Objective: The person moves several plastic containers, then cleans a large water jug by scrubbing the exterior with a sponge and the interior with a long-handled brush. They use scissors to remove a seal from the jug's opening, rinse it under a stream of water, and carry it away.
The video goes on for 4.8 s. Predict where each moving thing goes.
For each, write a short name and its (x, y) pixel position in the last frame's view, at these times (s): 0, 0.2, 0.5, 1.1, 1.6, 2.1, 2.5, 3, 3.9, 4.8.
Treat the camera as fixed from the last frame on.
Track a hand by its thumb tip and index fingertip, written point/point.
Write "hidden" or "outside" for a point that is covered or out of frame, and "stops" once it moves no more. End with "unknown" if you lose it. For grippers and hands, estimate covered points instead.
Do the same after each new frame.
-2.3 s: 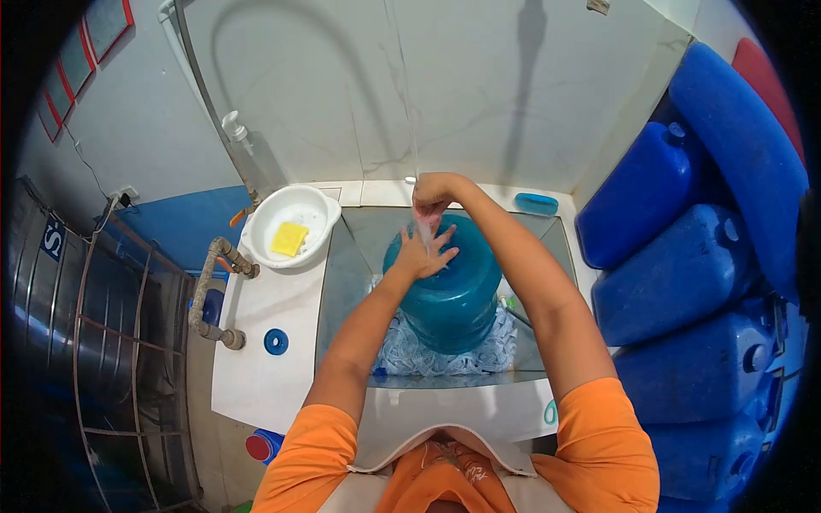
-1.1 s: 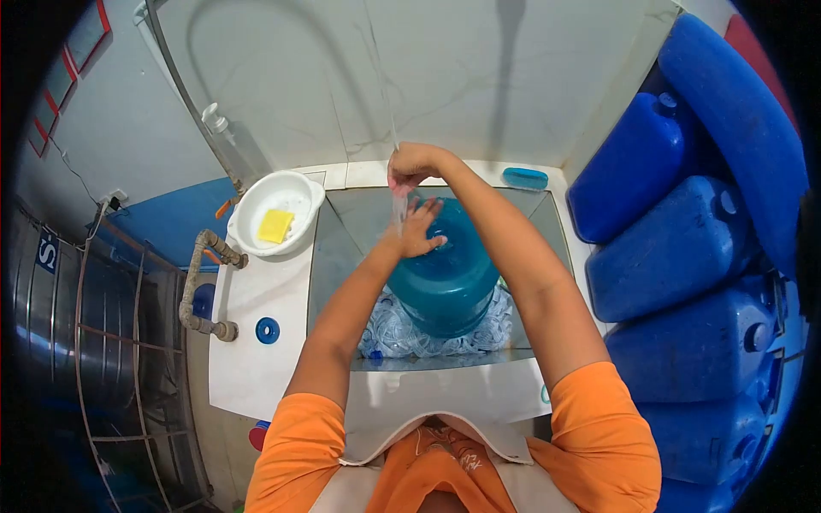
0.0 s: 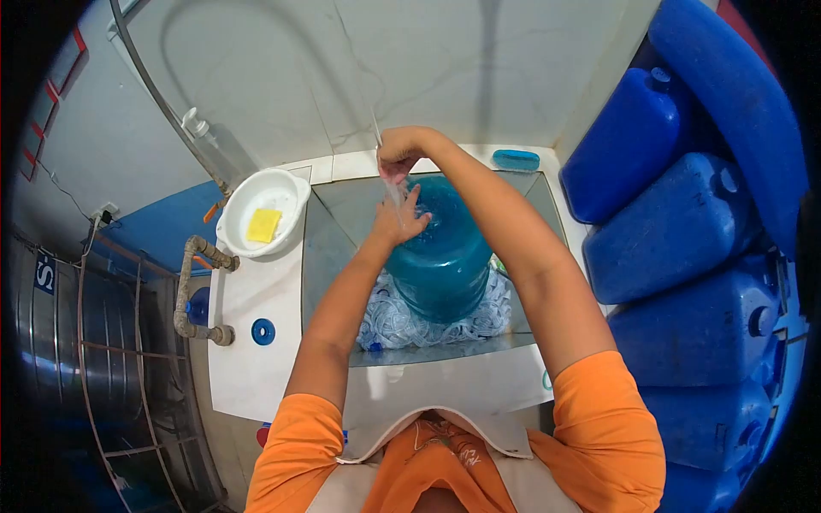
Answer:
large teal water jug: (439, 251) (435, 251) (438, 254) (478, 261) (463, 274) (443, 264) (437, 250) (465, 265) (454, 274) (477, 275)
left hand: (432, 213)/(418, 180) (426, 213)/(406, 186) (435, 211)/(414, 178) (429, 226)/(427, 221) (415, 223)/(412, 211) (449, 245)/(411, 207) (427, 216)/(404, 191) (455, 230)/(430, 202) (218, 260)/(193, 252) (412, 230)/(434, 229)
right hand: (388, 167)/(385, 174) (387, 165)/(385, 172) (384, 166)/(380, 172) (492, 225)/(514, 210) (460, 259)/(454, 231) (390, 174)/(390, 176) (390, 172)/(387, 177) (427, 191)/(440, 196) (462, 258)/(465, 226) (542, 246)/(548, 239)

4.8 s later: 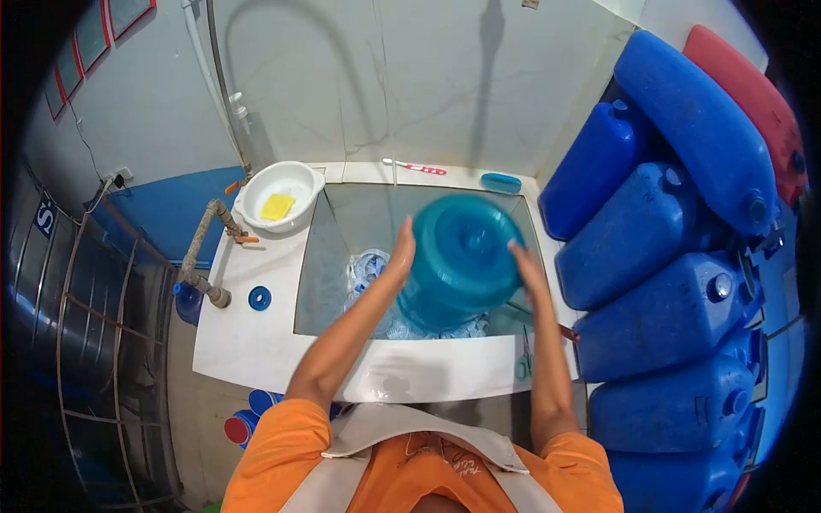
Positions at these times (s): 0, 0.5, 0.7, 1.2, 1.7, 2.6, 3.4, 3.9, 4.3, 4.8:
large teal water jug: (459, 260) (498, 208) (498, 206) (475, 192) (464, 173) (459, 177) (435, 268) (455, 287) stops
round blue jug cap: (259, 298) (259, 298) (259, 298) (259, 298) (259, 298) (259, 298) (259, 298) (259, 298) (260, 292) (406, 221)
left hand: (409, 212)/(426, 221) (404, 212)/(417, 223) (392, 213)/(405, 227) (408, 247)/(413, 230) unknown
right hand: (515, 237)/(521, 239) (540, 240)/(516, 232) (537, 236)/(514, 227) (509, 232)/(493, 223) (517, 209)/(506, 197) (535, 221)/(515, 205) (460, 183)/(449, 185) (411, 204)/(405, 205) (398, 212)/(395, 216) (393, 190)/(399, 192)

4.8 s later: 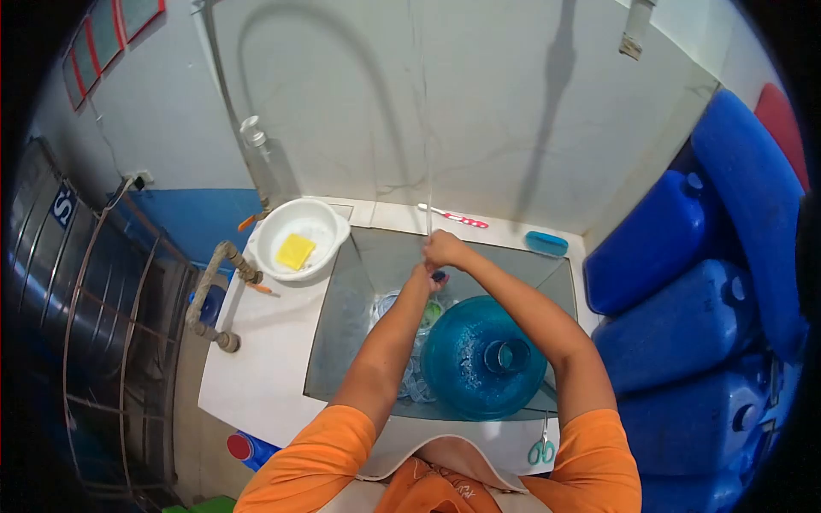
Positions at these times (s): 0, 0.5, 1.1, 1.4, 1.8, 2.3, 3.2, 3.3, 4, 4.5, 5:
large teal water jug: (482, 358) (482, 358) (503, 356) (485, 349) (462, 352) (467, 356) (474, 353) (476, 354) (470, 357) (473, 354) (444, 351)
round blue jug cap: (437, 276) (437, 259) (552, 328) (527, 361) (471, 367) (485, 366) (494, 363) (502, 363) (493, 357) (504, 367) (345, 394)
left hand: (429, 255)/(439, 255) (443, 241)/(445, 240) (552, 317)/(552, 314) (534, 350)/(541, 334) (478, 347)/(490, 343) (487, 353)/(502, 338) (496, 359)/(496, 336) (497, 357)/(499, 336) (502, 349)/(506, 342) (510, 355)/(510, 338) (380, 379)/(358, 356)
right hand: (427, 250)/(433, 251) (454, 241)/(456, 241) (595, 336)/(566, 338) (558, 349)/(541, 338) (487, 348)/(480, 347) (467, 369)/(490, 345) (505, 345)/(499, 344) (506, 346)/(502, 344) (511, 344)/(496, 343) (523, 350)/(507, 337) (573, 390)/(568, 375)

